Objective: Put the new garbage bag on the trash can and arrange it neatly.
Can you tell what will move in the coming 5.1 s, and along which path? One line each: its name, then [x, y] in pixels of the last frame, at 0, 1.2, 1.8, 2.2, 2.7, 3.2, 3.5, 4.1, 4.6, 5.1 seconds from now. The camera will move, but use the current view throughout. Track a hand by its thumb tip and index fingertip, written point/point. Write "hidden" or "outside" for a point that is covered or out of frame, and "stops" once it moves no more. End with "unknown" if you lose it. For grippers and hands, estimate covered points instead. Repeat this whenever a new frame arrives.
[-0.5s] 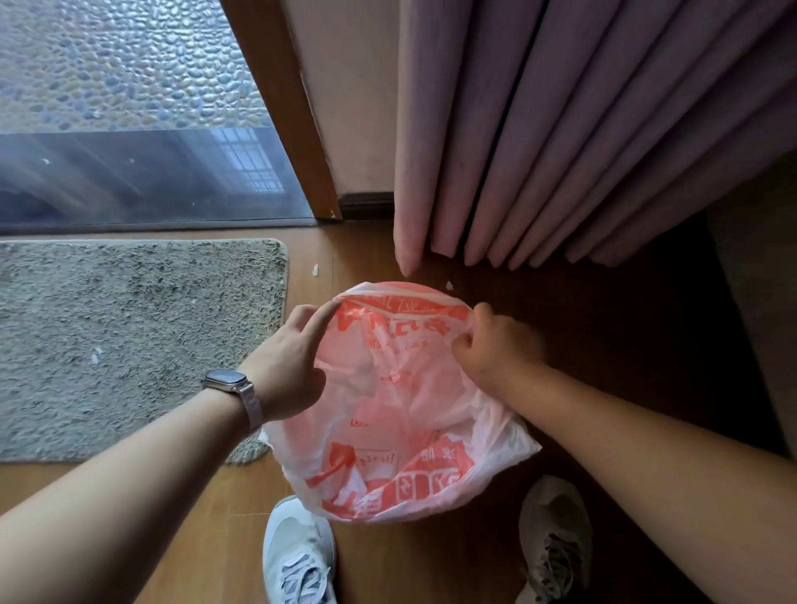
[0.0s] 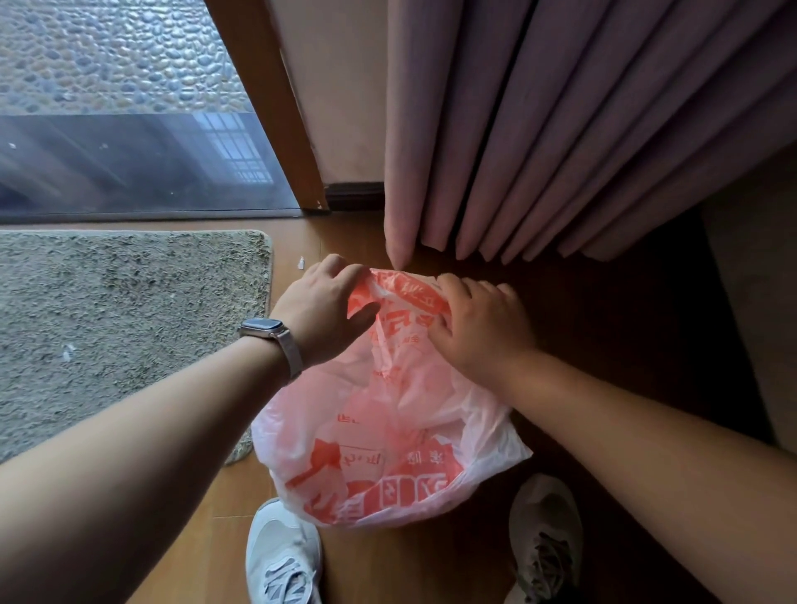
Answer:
white plastic bag with red print: [386, 405] [384, 438] [373, 445] [384, 449] [381, 427] [386, 433] [372, 436] [385, 434] [364, 423] [370, 409]
round red trash can: [382, 401] [380, 432] [370, 439] [382, 444] [381, 423] [387, 430] [373, 430] [386, 428] [366, 418] [370, 406]
left hand: [377, 305]/[365, 278] [425, 319]/[424, 306] [406, 329]/[374, 310] [462, 359]/[453, 327] [393, 293]/[372, 294] [478, 348]/[465, 333] [448, 328]/[404, 307] [469, 349]/[463, 328] [421, 322]/[393, 302] [419, 327]/[415, 288]
right hand: [435, 314]/[443, 290] [434, 346]/[441, 324] [425, 338]/[444, 344] [456, 361]/[467, 346] [461, 359]/[475, 347] [458, 355]/[479, 366] [460, 361]/[475, 373] [474, 340]/[478, 338] [476, 364]/[469, 355] [476, 342]/[479, 341]

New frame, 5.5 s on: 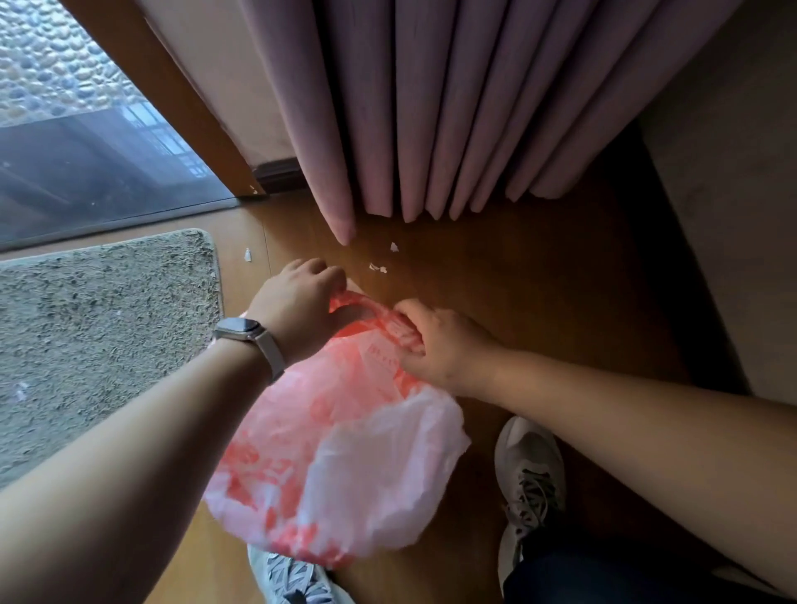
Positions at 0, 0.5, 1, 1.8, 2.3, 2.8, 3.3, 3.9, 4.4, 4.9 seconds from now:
white plastic bag with red print: [334, 426] [344, 427] [336, 443] [370, 434] [374, 430] [372, 402] [375, 415] [359, 380] [367, 407] [362, 388]
round red trash can: [331, 423] [342, 427] [333, 443] [367, 434] [374, 430] [372, 402] [375, 412] [359, 377] [367, 405] [362, 384]
left hand: [379, 309]/[338, 298] [392, 336]/[382, 307] [398, 357]/[372, 332] [369, 315]/[344, 302] [361, 304]/[341, 313] [372, 304]/[358, 272] [414, 303]/[370, 292] [342, 282]/[312, 263] [409, 300]/[405, 265] [354, 270]/[325, 268]
right hand: [389, 348]/[395, 322] [397, 321]/[407, 327] [397, 345]/[396, 346] [397, 331]/[409, 329] [372, 323]/[394, 302] [415, 315]/[422, 295] [417, 310]/[425, 322] [421, 310]/[442, 277] [414, 300]/[426, 303] [396, 282]/[422, 273]

